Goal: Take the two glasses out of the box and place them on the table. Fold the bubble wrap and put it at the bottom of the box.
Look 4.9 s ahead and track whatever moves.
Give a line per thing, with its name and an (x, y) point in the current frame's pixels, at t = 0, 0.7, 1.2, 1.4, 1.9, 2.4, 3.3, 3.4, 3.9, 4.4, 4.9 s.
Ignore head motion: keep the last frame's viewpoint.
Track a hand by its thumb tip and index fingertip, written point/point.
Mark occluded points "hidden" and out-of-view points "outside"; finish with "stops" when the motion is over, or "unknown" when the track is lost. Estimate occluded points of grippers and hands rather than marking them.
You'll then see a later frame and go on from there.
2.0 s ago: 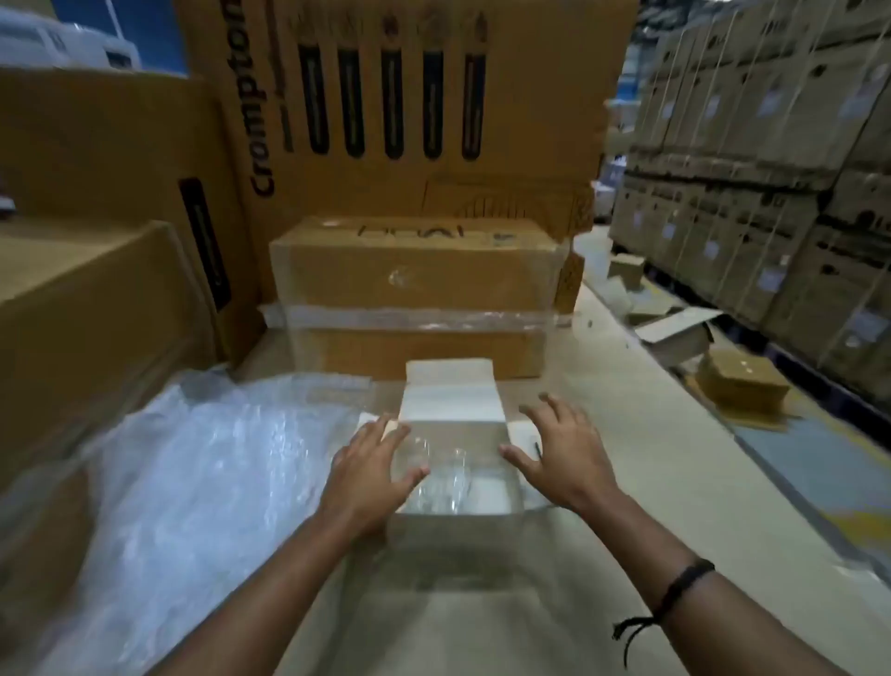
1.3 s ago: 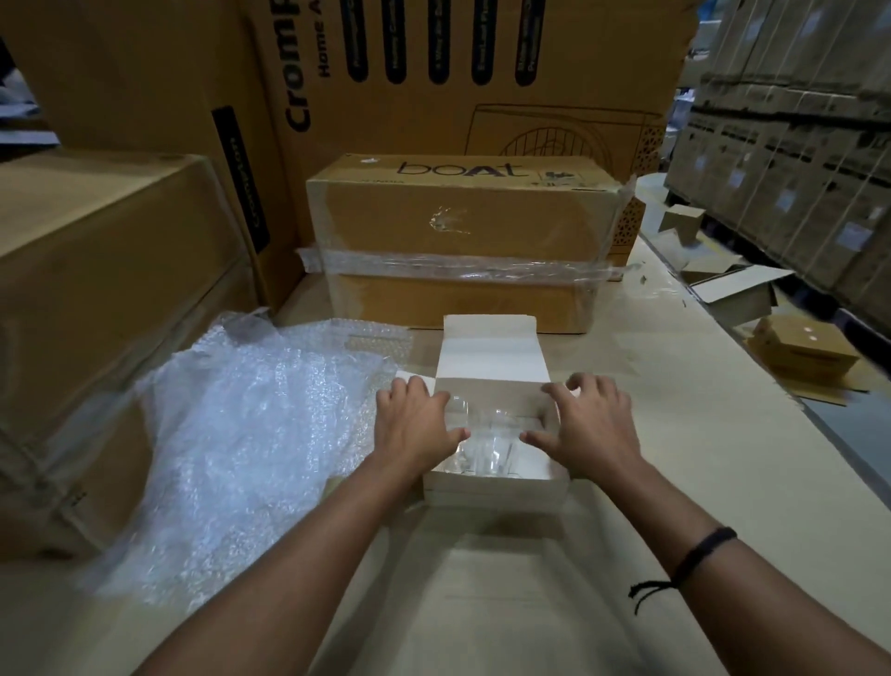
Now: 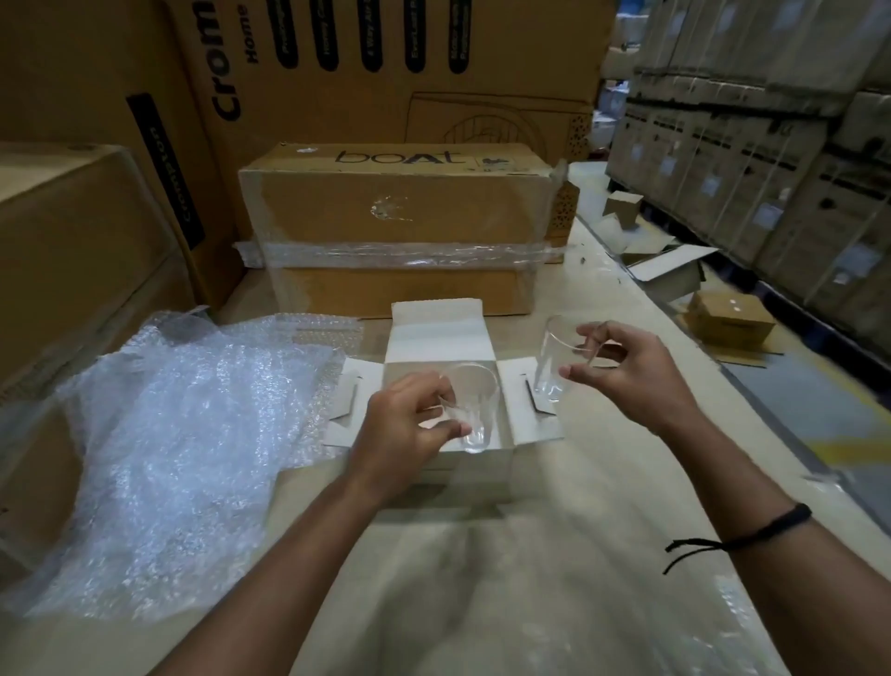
clear drinking glass: (472, 406) (600, 460) stops
clear drinking glass: (560, 358) (628, 419) (624, 411) stops
small bubble wrap sheet: hidden hidden hidden hidden hidden (201, 498) (350, 517) (358, 518) (449, 563) (439, 569) (445, 576)
left hand: (468, 430)/(453, 406) (603, 479)/(600, 461) (571, 471)/(559, 442) (469, 455)/(460, 436) (387, 459)/(383, 431) (202, 444)/(208, 439) (340, 558)/(341, 526) (321, 547)/(329, 509) (386, 523)/(381, 521) (388, 560)/(364, 512) (369, 583)/(361, 563)
right hand: (560, 375)/(589, 364) (624, 438)/(646, 426) (648, 415)/(659, 378) (561, 432)/(560, 399) (460, 465)/(468, 426) (418, 528)/(432, 506) (378, 471)/(386, 465) (406, 477)/(403, 476) (505, 509)/(506, 520) (482, 587)/(485, 521) (483, 544)/(489, 516)

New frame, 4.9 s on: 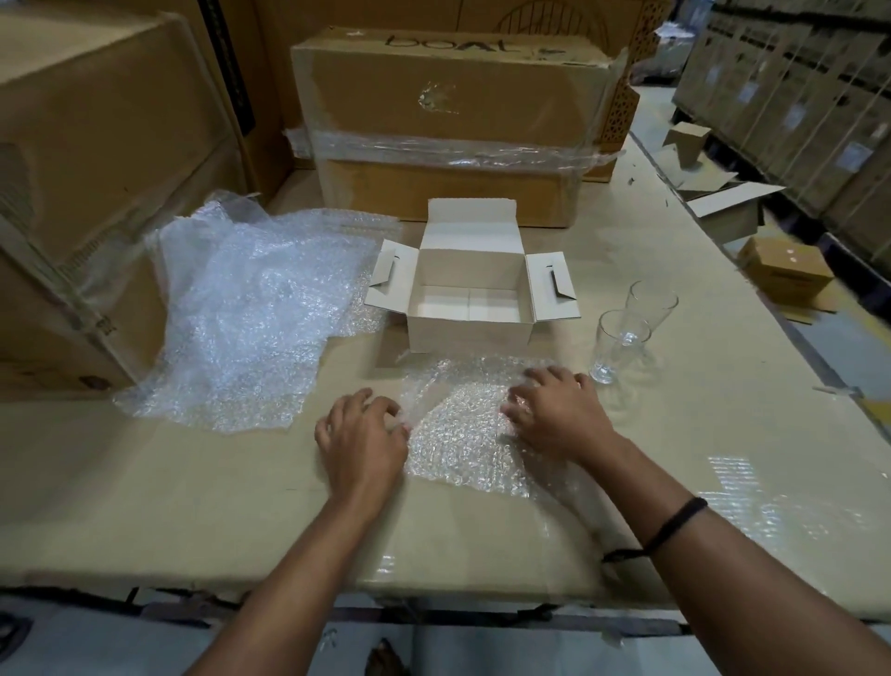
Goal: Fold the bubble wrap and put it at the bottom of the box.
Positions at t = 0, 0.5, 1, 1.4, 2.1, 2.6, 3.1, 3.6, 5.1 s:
small bubble wrap sheet: (466, 425) (467, 418) (478, 430) (449, 428) (444, 426) (409, 346) (452, 281) (467, 278) (464, 313)
left hand: (401, 423)/(395, 407) (428, 431)/(383, 385) (419, 454)/(436, 417) (377, 422)/(384, 413) (395, 413)/(393, 410) (352, 309)/(357, 306) (391, 247)/(398, 240) (418, 293)/(428, 297) (429, 314)/(426, 295)
right hand: (502, 402)/(508, 386) (452, 363)/(459, 341) (516, 390)/(520, 360) (504, 384)/(501, 352) (503, 348)/(490, 333) (454, 339)/(446, 320) (522, 240)/(515, 229) (516, 298)/(506, 297) (486, 327)/(497, 292)

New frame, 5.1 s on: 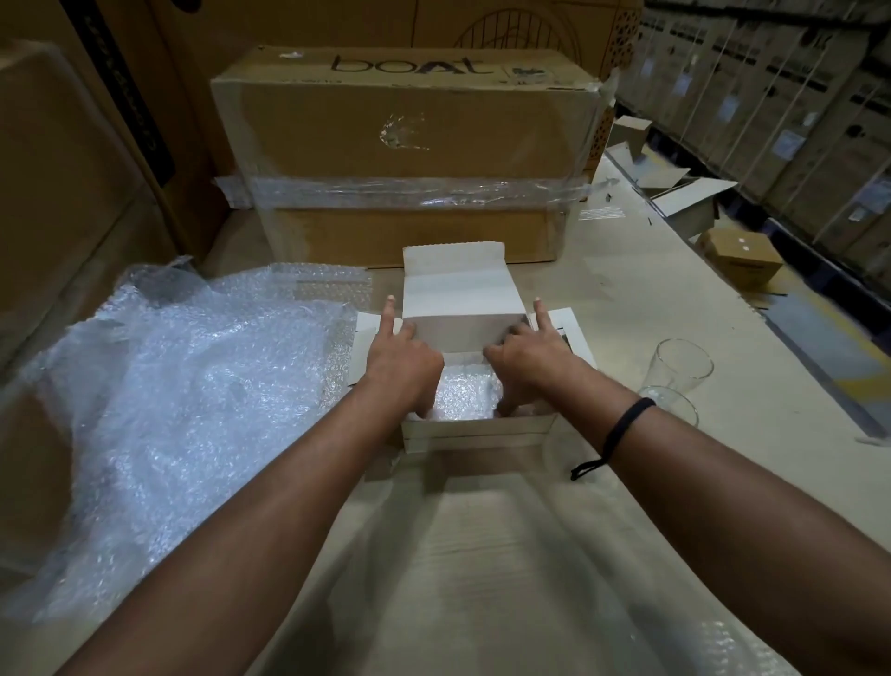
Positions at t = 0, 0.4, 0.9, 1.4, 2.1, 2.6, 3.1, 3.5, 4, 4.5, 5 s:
large bubble wrap sheet: hidden hidden (211, 476) (188, 510) (325, 492) (404, 523) (477, 514) (445, 522) (415, 573) (432, 565) (481, 594)
left hand: (423, 400)/(415, 374) (433, 384)/(437, 362) (239, 482)/(194, 450) (227, 466)/(227, 465) (200, 474)/(216, 468) (291, 472)/(298, 449) (256, 525)/(251, 497) (236, 563)/(213, 529) (197, 542)/(173, 531) (295, 597)/(180, 548) (381, 657)/(343, 587)
right hand: (493, 410)/(497, 360) (502, 402)/(496, 360) (366, 526)/(376, 483) (332, 457)/(342, 481) (415, 485)/(383, 441) (459, 501)/(483, 486) (602, 487)/(602, 493) (567, 495)/(580, 441) (534, 541)/(540, 468) (461, 571)/(470, 498) (386, 508)/(390, 485)

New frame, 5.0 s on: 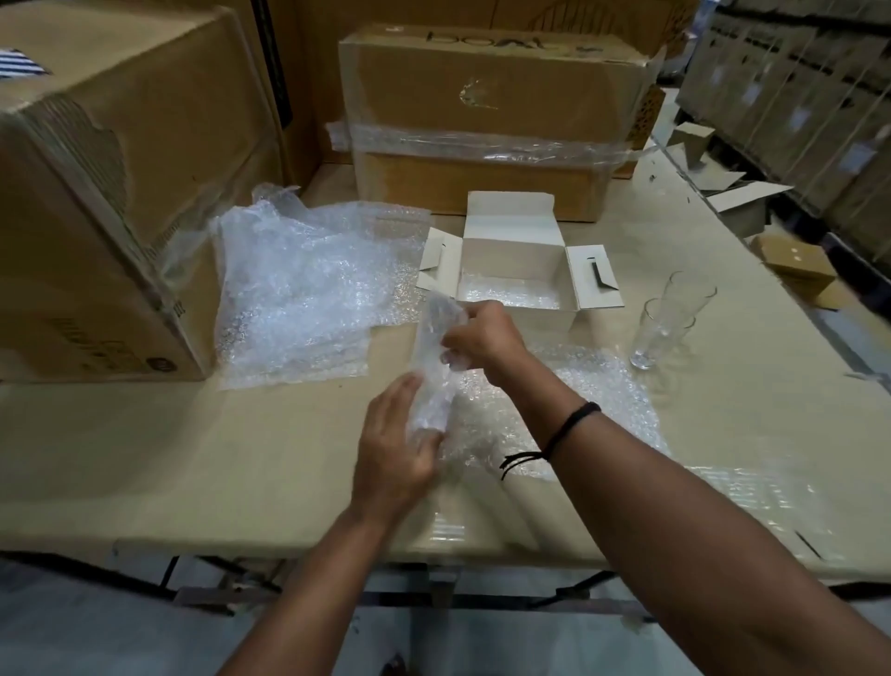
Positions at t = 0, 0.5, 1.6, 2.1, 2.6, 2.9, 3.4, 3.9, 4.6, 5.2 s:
large bubble wrap sheet: (508, 404) (529, 420) (528, 432) (478, 400) (497, 329) (518, 275) (504, 283) (498, 294) stops
left hand: (435, 427)/(416, 375) (453, 440)/(462, 424) (462, 433)/(435, 416) (422, 354)/(414, 316) (434, 270)/(433, 265) (464, 216)/(456, 211) (475, 239)/(462, 227) (469, 276)/(460, 245) (480, 261)/(478, 249) (471, 262)/(471, 261)
right hand: (444, 346)/(448, 333) (563, 368)/(574, 357) (583, 412)/(581, 401) (524, 342)/(526, 330) (572, 312)/(605, 288) (594, 236)/(602, 229) (551, 247)/(578, 226) (546, 283)/(567, 251) (547, 282)/(528, 272) (520, 282)/(516, 267)

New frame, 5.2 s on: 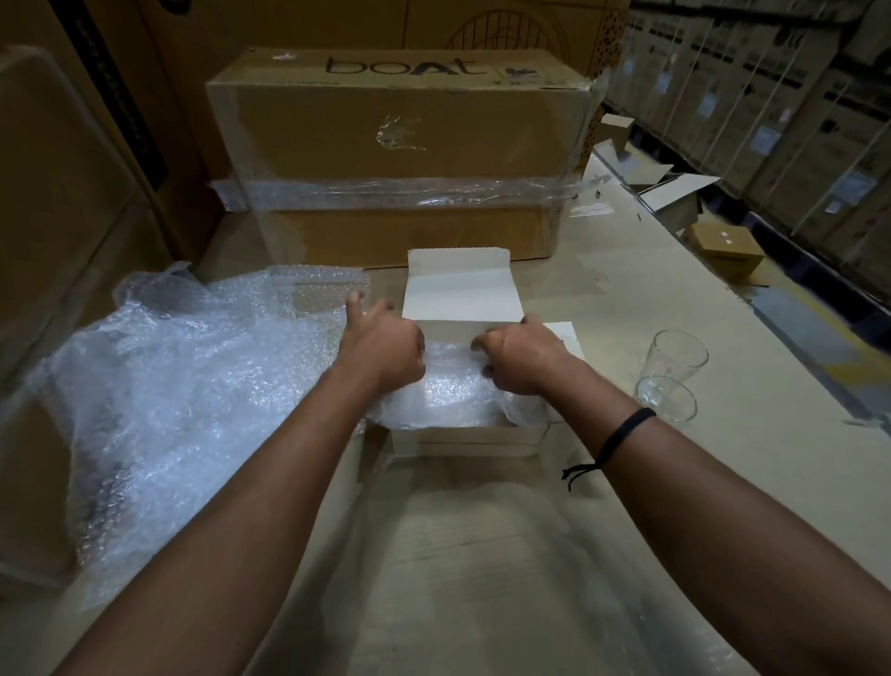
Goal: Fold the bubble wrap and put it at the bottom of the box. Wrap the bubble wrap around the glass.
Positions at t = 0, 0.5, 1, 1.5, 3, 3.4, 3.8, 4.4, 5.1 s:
clear drinking glass: (664, 401) (664, 401) (664, 401) (664, 401) (664, 401) (664, 401) (664, 401) (664, 401) (646, 400)
left hand: (420, 352)/(418, 347) (414, 365)/(411, 363) (414, 375)/(414, 373) (442, 409)/(415, 390) (420, 407)/(414, 396) (437, 413)/(400, 434) (466, 452)/(468, 460) (460, 462)/(469, 464) (682, 440)/(655, 404)
right hand: (481, 365)/(474, 344) (488, 385)/(491, 352) (506, 405)/(513, 378) (484, 416)/(503, 384) (489, 419)/(468, 364) (521, 410)/(528, 402) (530, 397)/(534, 362) (556, 432)/(532, 415) (679, 385)/(682, 363)

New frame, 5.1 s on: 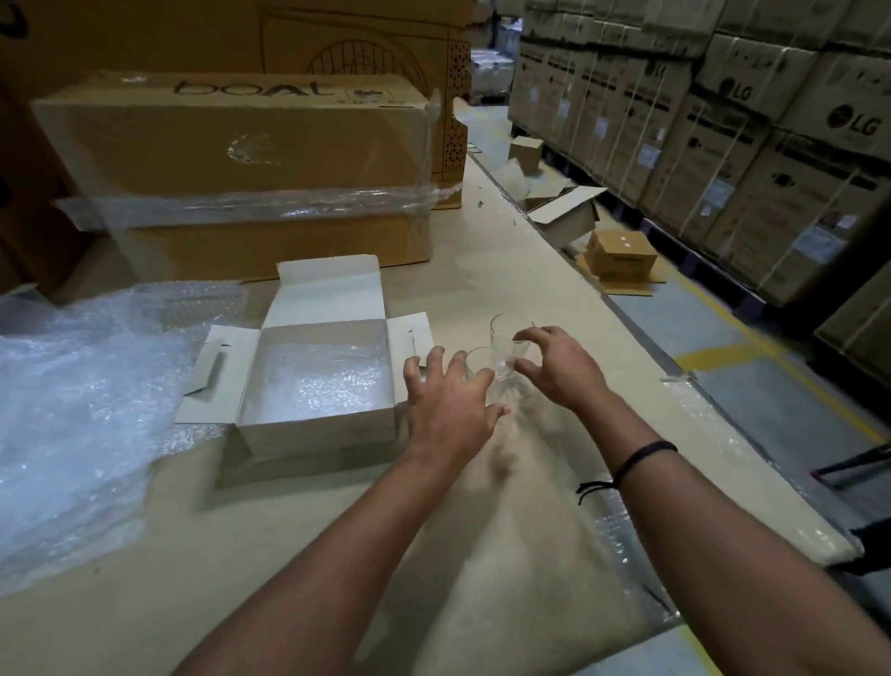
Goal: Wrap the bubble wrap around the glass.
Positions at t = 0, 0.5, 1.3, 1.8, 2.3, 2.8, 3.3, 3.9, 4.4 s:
clear drinking glass: (484, 375) (424, 439) (268, 462) stops
clear drinking glass: (510, 344) (499, 386) (337, 447) stops
bubble wrap sheet: hidden hidden hidden (37, 469) (22, 526) (156, 597) (301, 604) (322, 575) (339, 591)
left hand: (502, 403)/(484, 376) (432, 460)/(418, 457) (276, 485)/(261, 459) (76, 456)/(52, 437) (122, 515)/(114, 515) (195, 627)/(229, 584) (223, 609)/(236, 563) (215, 559)/(203, 601) (222, 608)/(180, 543)
right hand: (512, 359)/(517, 341) (504, 401)/(514, 391) (330, 473)/(342, 443) (322, 522)/(388, 478) (327, 520)/(388, 480) (234, 595)/(276, 549) (373, 528)/(364, 524) (410, 497)/(421, 476) (352, 575)/(356, 518)

